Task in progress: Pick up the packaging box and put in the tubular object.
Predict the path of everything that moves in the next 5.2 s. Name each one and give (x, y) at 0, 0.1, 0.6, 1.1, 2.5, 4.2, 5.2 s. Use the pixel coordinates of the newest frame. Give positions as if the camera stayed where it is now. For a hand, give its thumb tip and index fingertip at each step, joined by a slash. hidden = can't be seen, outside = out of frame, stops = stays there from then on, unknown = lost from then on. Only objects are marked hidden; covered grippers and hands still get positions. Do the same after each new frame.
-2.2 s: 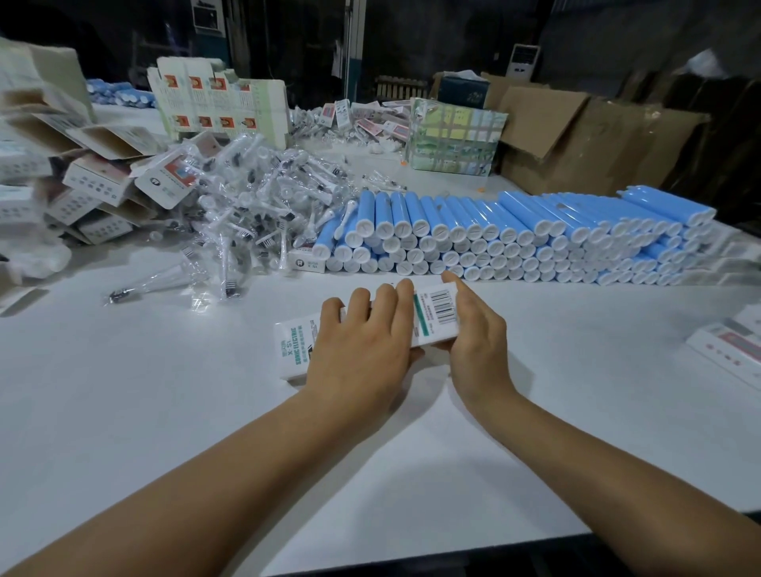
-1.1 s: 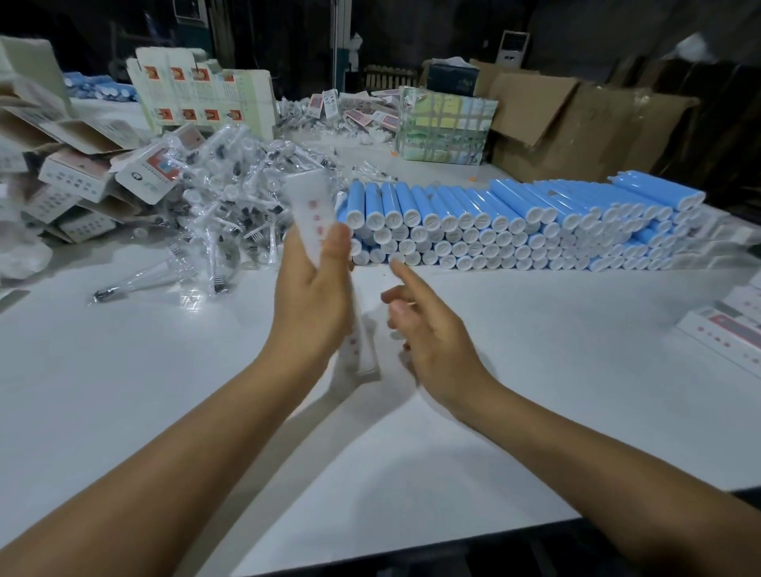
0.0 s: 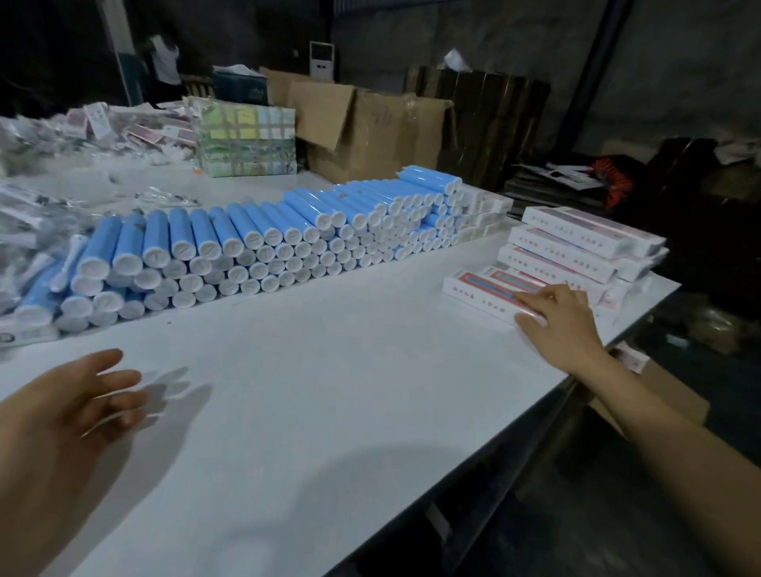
white and pink toothbrush box: (499, 300) (498, 299) (472, 291) stops
left hand: (119, 379)/(145, 356) (109, 371)/(131, 361) (182, 404)/(188, 430) (125, 385)/(144, 392) unknown
right hand: (517, 315)/(518, 292) (518, 316)/(521, 293) (230, 334)/(211, 335) (200, 418)/(165, 427) unknown

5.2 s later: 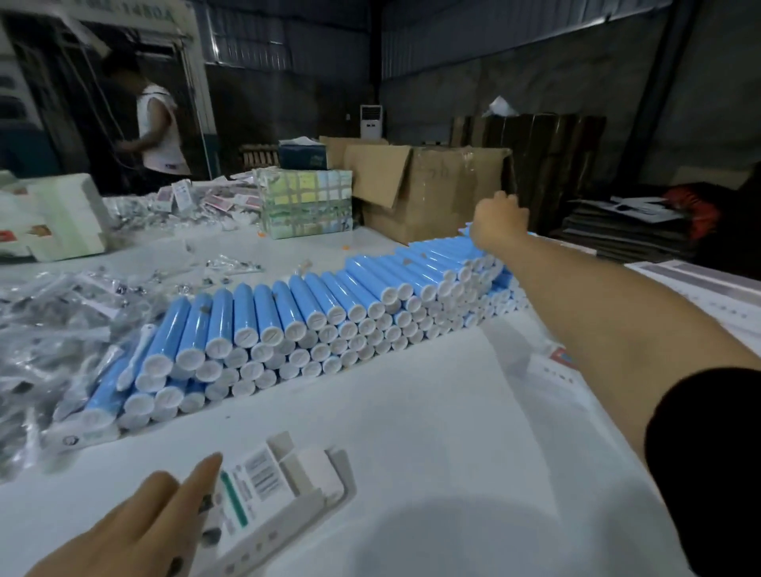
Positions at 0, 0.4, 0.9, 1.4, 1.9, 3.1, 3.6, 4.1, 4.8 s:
white and pink toothbrush box: hidden hidden hidden (189, 527) (176, 529) (176, 546) (171, 542) (165, 538) (177, 518)
blue tubular toothbrush handle: (491, 236) (489, 231) (451, 271) (323, 406) (280, 466) hidden hidden hidden hidden
brush head in clear wrapper: outside outside outside outside outside outside outside (178, 349) hidden
right hand: (480, 225)/(486, 212) (505, 233)/(512, 229) unknown

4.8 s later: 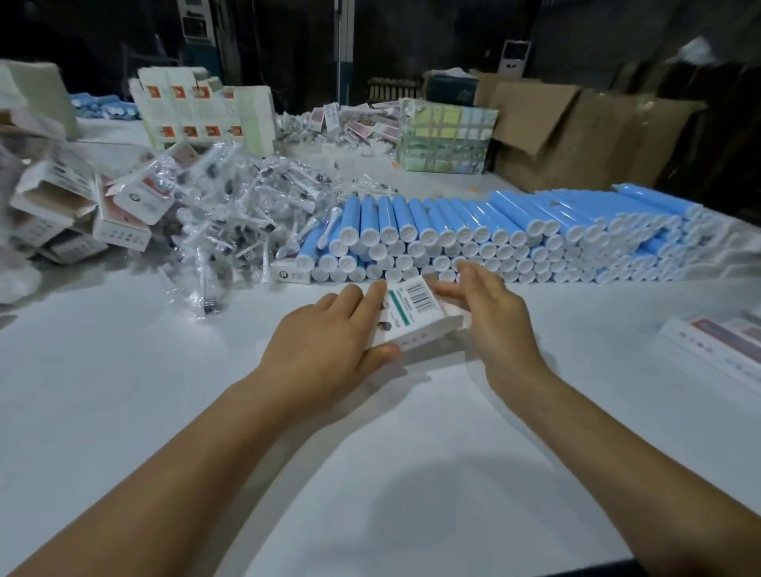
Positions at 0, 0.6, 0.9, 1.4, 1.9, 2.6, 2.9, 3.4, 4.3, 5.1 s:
white and pink toothbrush box: (375, 326) (377, 357) (374, 371) (349, 385) (303, 394) (348, 377) (347, 373) (354, 377) (320, 383) (423, 332)
left hand: (400, 343)/(384, 262) (398, 331)/(374, 254) (407, 340)/(388, 263) (396, 366)/(376, 295) (407, 337)/(383, 253) (420, 351)/(398, 272) (411, 351)/(384, 284) (410, 363)/(390, 292) (421, 340)/(401, 259) (347, 291)/(371, 292)
right hand: (457, 266)/(445, 270) (452, 306)/(445, 288) (442, 309)/(461, 265) (438, 316)/(427, 321) (468, 287)/(470, 278) (457, 297)/(420, 303) (459, 302)/(431, 288) (450, 309)/(436, 281) (435, 308)/(435, 269) (397, 347)/(386, 296)

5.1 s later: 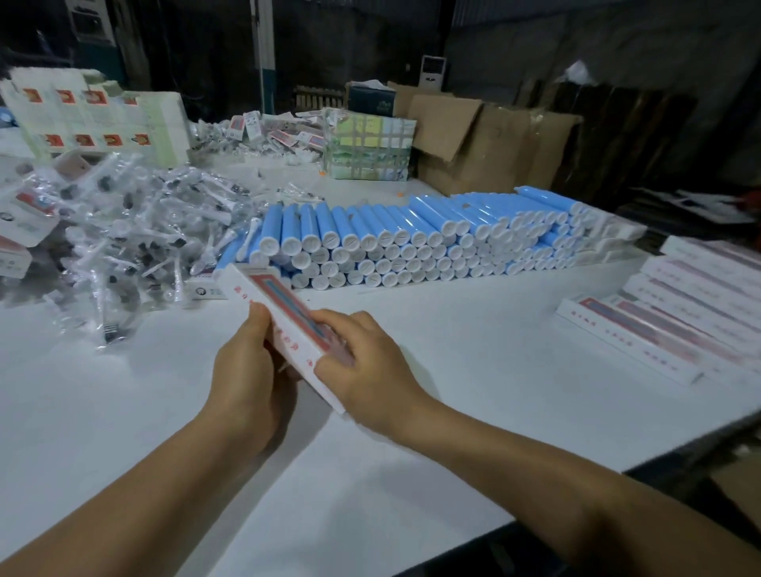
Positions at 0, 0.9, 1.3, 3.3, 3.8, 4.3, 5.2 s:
white and pink toothbrush box: (294, 333) (674, 307) (657, 303) stops
white and pink toothbrush box: hidden hidden hidden outside (297, 364) (295, 321) (268, 365)
left hand: (262, 303)/(290, 302) (302, 326)/(322, 330) (360, 377)/(363, 387) outside unknown
right hand: (314, 354)/(303, 305) (675, 313)/(676, 300) (484, 281)/(471, 277) (341, 363)/(325, 361) (392, 290)/(371, 309) (408, 262)/(352, 301) (436, 219)/(437, 242)

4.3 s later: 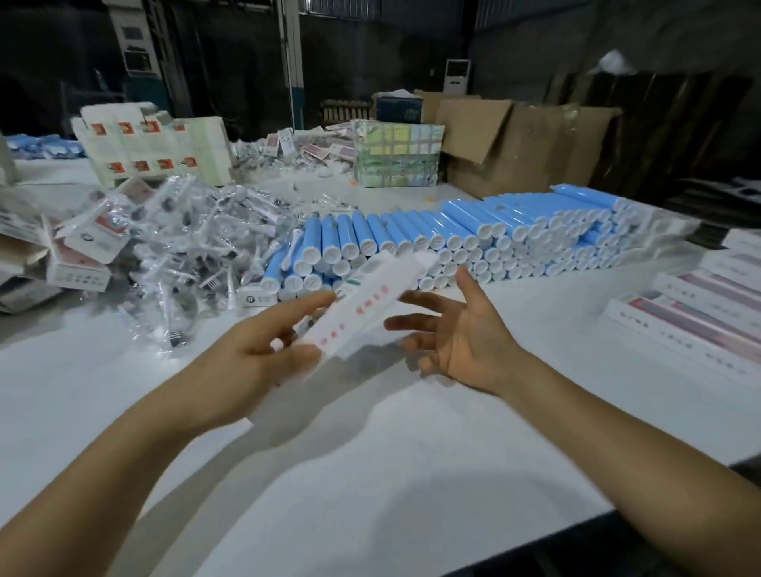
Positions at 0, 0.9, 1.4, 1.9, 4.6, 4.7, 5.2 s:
white and pink toothbrush box: (345, 324) (319, 366) hidden hidden (308, 372) (307, 367) (297, 358)
brush head in clear wrapper: (164, 324) hidden hidden hidden (237, 274) (341, 243) (393, 310)
left hand: (316, 348)/(336, 292) (364, 362)/(327, 339) unknown
right hand: (451, 265)/(395, 304) (476, 221)/(478, 245) unknown

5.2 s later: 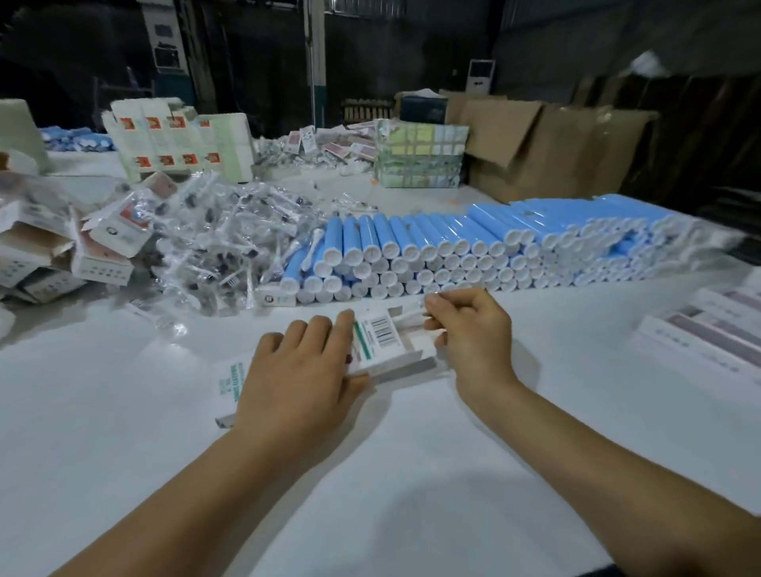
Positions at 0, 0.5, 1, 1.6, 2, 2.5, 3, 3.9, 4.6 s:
white and pink toothbrush box: (315, 363) (305, 348) (303, 352) (312, 364) (314, 357) (327, 365) (325, 359) (321, 362) (312, 361)
left hand: (368, 374)/(342, 312) (353, 344)/(322, 280) (355, 346)/(323, 282) (363, 380)/(336, 315) (359, 368)/(328, 307) (385, 368)/(345, 309) (369, 372)/(338, 309) (368, 382)/(344, 314) (370, 359)/(339, 285)
right hand: (426, 298)/(439, 302) (445, 300)/(425, 305) (394, 328)/(382, 305) (389, 329)/(386, 326) (404, 307)/(407, 277) (398, 331)/(379, 323) (406, 314)/(383, 302) (394, 336)/(395, 291) (389, 337)/(383, 304)

